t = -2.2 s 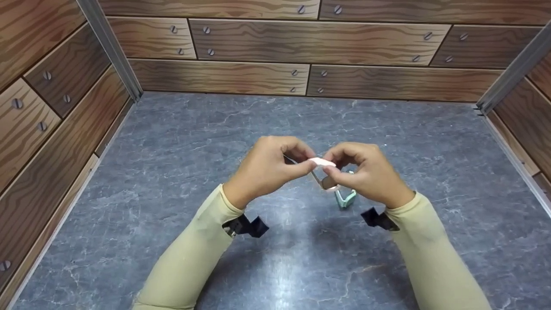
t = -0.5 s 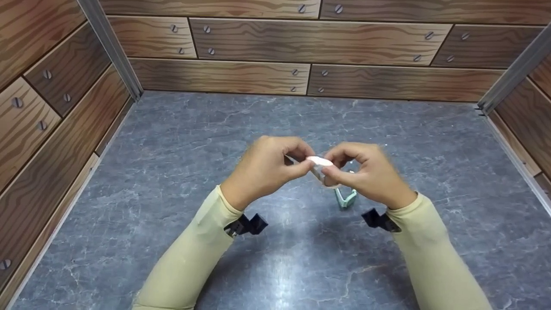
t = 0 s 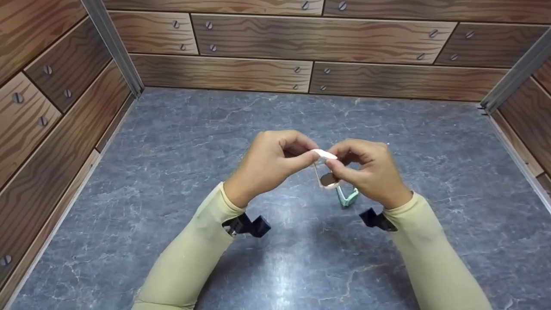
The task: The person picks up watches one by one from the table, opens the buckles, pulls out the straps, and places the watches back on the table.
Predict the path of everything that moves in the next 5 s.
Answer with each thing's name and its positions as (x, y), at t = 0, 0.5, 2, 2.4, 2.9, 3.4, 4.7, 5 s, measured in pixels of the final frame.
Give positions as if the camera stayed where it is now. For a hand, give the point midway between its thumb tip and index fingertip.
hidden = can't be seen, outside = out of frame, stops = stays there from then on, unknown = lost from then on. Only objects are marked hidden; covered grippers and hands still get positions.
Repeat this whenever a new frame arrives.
left hand: (327, 159) (328, 156) (338, 162) (332, 159) (330, 166) (330, 163) (326, 147) (323, 138)

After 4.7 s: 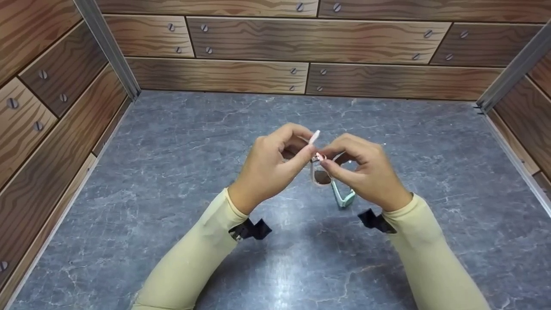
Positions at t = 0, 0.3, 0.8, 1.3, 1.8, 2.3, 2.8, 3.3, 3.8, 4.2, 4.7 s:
left hand: (321, 149) (318, 140) (317, 138) (318, 149) (324, 152) (327, 160) (322, 157) (322, 160) (321, 157) (325, 165) (324, 168)
right hand: (327, 164) (327, 165) (326, 164) (331, 160) (338, 154) (330, 163) (327, 163) (327, 162) (325, 163) (325, 170) (325, 173)

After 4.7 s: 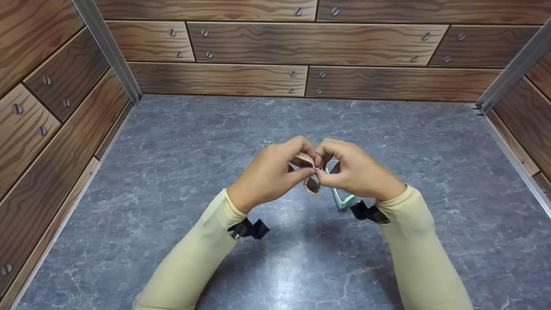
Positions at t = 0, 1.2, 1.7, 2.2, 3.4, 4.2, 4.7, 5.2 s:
pale pink wristwatch: (312, 183) (315, 182) (313, 177) (318, 171) (314, 174) (315, 174) (315, 166) (293, 149)
left hand: (323, 171) (318, 162) (317, 155) (315, 138) (318, 157) (320, 171) (307, 149) (287, 127)
right hand: (324, 175) (323, 174) (318, 160) (323, 153) (322, 156) (338, 144) (336, 135) (328, 155)

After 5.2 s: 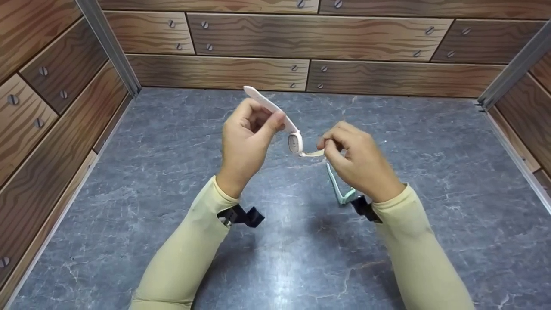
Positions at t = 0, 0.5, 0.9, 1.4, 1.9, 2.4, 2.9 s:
pale pink wristwatch: (294, 143) (293, 120) (288, 130) (287, 143) (289, 173) (288, 182) (275, 186)
left hand: (289, 121) (270, 108) (268, 112) (284, 116) (303, 146) (293, 154) (287, 150)
right hand: (329, 149) (330, 150) (317, 162) (304, 182) (301, 217) (308, 219) (313, 202)

